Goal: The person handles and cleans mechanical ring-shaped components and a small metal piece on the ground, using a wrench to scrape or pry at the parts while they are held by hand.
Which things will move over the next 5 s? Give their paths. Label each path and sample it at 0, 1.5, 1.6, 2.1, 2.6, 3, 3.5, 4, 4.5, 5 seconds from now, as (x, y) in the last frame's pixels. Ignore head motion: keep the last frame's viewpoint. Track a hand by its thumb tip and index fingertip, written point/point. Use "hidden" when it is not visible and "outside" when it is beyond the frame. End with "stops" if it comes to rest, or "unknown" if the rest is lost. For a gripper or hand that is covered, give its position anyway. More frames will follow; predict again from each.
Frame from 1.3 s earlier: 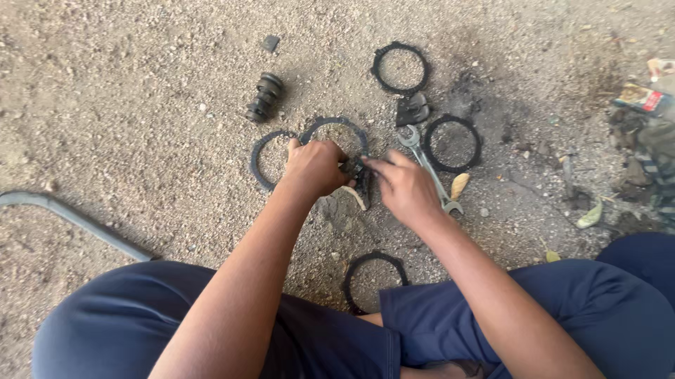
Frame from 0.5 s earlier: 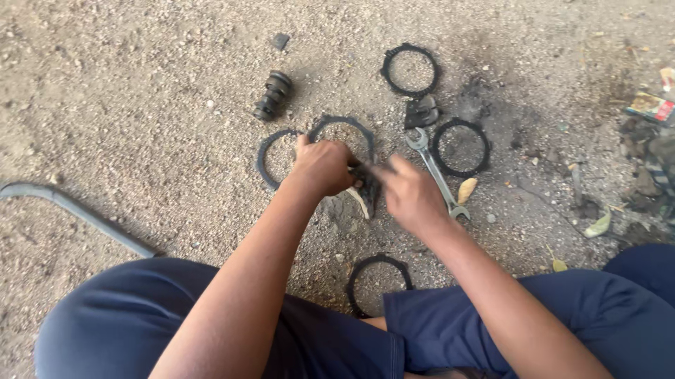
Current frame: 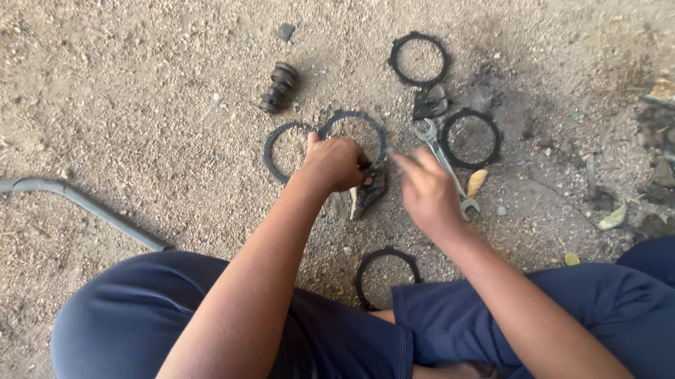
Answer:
gray metal ring with outer tabs: (353, 141) (352, 143) (350, 156) (341, 133) (345, 131) (349, 132) (352, 131) (352, 137) (353, 142) (355, 135)
dark metal fragment with pale edge: (367, 194) (367, 194) (367, 194) (367, 194) (379, 173) (378, 166) (374, 161) (377, 156) (372, 166) (372, 166)
reddish-brown sandpaper strip with blue backing: (384, 158) (379, 168) (392, 174) (348, 232) (381, 208) (384, 183) (379, 162) stops
left hand: (364, 182)/(366, 174) (368, 179)/(362, 174) (367, 181)/(364, 175) (365, 161)/(351, 161) (369, 165)/(350, 164) (359, 170)/(348, 171) (358, 173)/(351, 168) (373, 172)/(350, 93) (372, 175)/(351, 101) (373, 184)/(354, 99)
right hand: (405, 175)/(393, 155) (392, 182)/(382, 162) (398, 178)/(385, 161) (365, 235)/(351, 221) (402, 212)/(384, 196) (397, 185)/(388, 179) (389, 177)/(378, 159) (396, 175)/(381, 162) (398, 174)/(380, 159) (385, 174)/(372, 160)

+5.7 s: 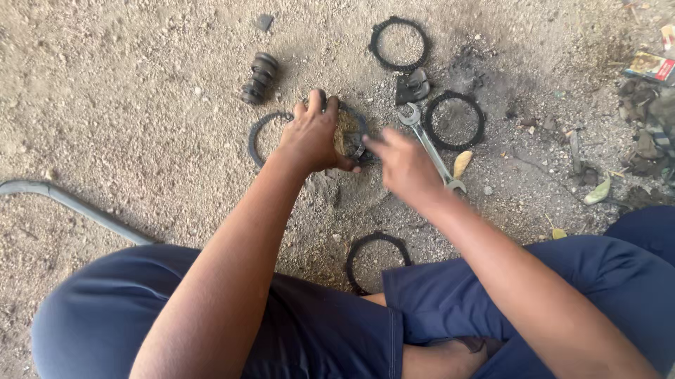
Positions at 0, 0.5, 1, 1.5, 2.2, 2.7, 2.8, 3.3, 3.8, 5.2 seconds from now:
reddish-brown sandpaper strip with blue backing: (366, 142) (362, 148) (354, 153) (364, 150) (366, 163) (355, 167) (368, 155) (366, 162) (366, 168) (374, 159)
right hand: (386, 159)/(366, 146) (378, 161)/(358, 144) (374, 168)/(353, 153) (373, 165)/(364, 151) (367, 171)/(359, 160) (360, 173)/(354, 161) (371, 173)/(364, 160) (369, 173)/(362, 161) (364, 169)/(357, 155) (371, 165)/(360, 150)

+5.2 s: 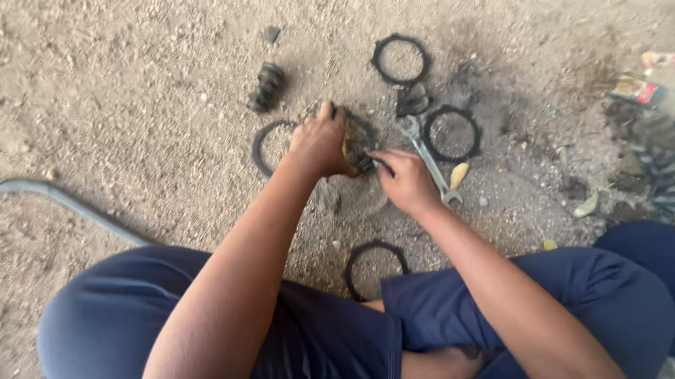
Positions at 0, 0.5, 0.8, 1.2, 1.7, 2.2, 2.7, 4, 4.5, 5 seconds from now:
reddish-brown sandpaper strip with blue backing: (380, 163) (393, 142) (404, 127) (419, 145) (400, 142) (355, 182) (364, 167) (391, 231) stops
right hand: (377, 169)/(367, 154) (404, 149)/(391, 140) (423, 138)/(407, 137) (415, 148)/(406, 144) (394, 148)/(395, 137) (374, 167)/(365, 165) (385, 161)/(373, 155) (435, 179)/(448, 164) (424, 175)/(439, 171) (432, 180)/(441, 153)

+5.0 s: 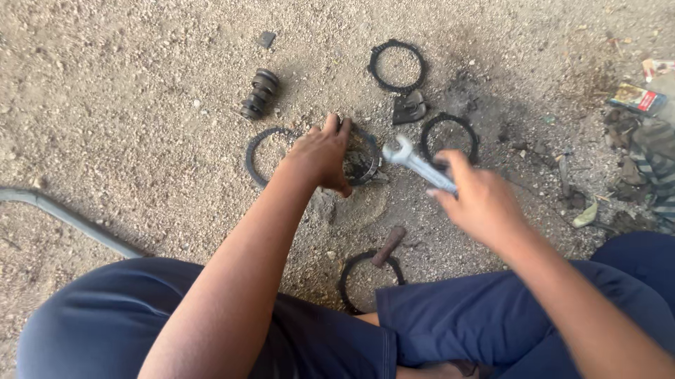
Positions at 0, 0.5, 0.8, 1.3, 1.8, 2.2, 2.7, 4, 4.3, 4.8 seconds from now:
silver open-ended wrench: (429, 174) (444, 141) (405, 173) (408, 173) (423, 152) (406, 183) (409, 170) (408, 173) (409, 171) (400, 180)
left hand: (347, 203)/(345, 118) (337, 189)/(351, 117) (336, 187)/(353, 114) (341, 194)/(349, 119) (344, 193)/(347, 115) (342, 196)/(346, 116) (344, 192)/(345, 115) (339, 188)/(349, 127) (336, 187)/(350, 118) (333, 191)/(359, 118)
right hand: (432, 193)/(442, 166) (442, 144)/(431, 154) (413, 174)/(417, 183) (402, 167)/(413, 185) (408, 167)/(409, 173) (409, 181)/(409, 185) (404, 170)/(409, 186) (408, 171)/(411, 180) (405, 164)/(405, 179) (402, 175)/(406, 192)

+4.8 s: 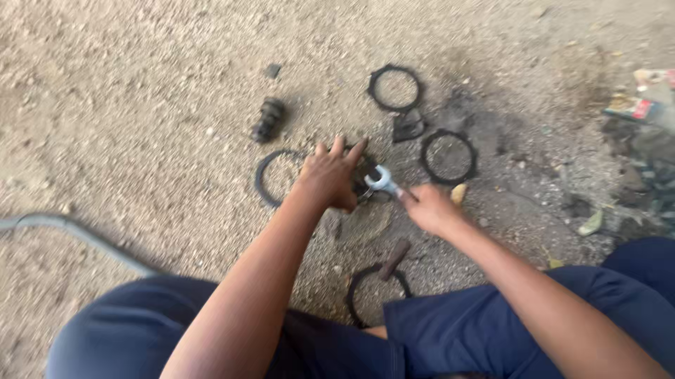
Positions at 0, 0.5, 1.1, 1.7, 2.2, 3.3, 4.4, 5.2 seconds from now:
silver open-ended wrench: (403, 195) (421, 168) (460, 151) (402, 198) (412, 172) (418, 157) (408, 176) (395, 198)
left hand: (339, 208)/(361, 139) (338, 207)/(361, 139) (367, 207)/(336, 134) (366, 217)/(336, 135) (355, 213)/(338, 143) (363, 208)/(339, 145) (364, 213)/(341, 143) (344, 209)/(331, 134)
right hand: (406, 190)/(410, 207) (416, 164)/(413, 184) (457, 145)/(450, 161) (398, 195)/(411, 211) (404, 177)/(411, 196) (419, 160)/(424, 182) (414, 174)/(422, 187) (385, 201)/(389, 206)

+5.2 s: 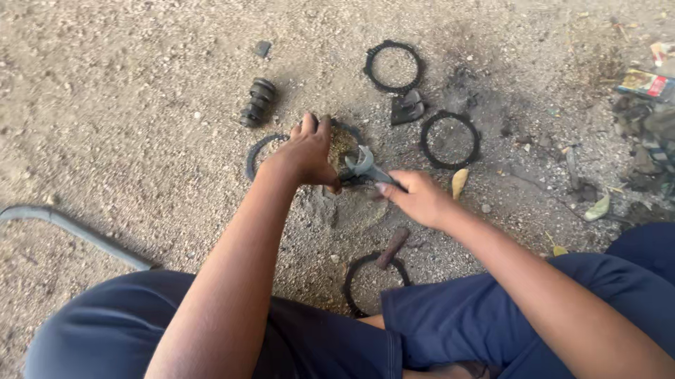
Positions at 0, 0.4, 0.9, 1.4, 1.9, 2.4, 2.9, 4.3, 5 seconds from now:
silver open-ended wrench: (392, 182) (410, 147) (393, 174) (416, 138) (422, 137) (425, 132) (400, 152) (432, 145) (393, 179)
left hand: (337, 195)/(324, 113) (339, 195)/(324, 114) (343, 191)/(317, 119) (348, 191)/(316, 115) (350, 193)/(318, 114) (351, 190)/(330, 116) (356, 187)/(319, 118) (359, 191)/(310, 123) (368, 189)/(335, 119)
right hand: (382, 186)/(386, 191) (406, 147)/(406, 163) (389, 170)/(393, 183) (398, 156)/(402, 172) (407, 152)/(409, 173) (420, 140)/(414, 159) (406, 155)/(404, 158) (409, 171)/(413, 180) (390, 189)/(390, 188)

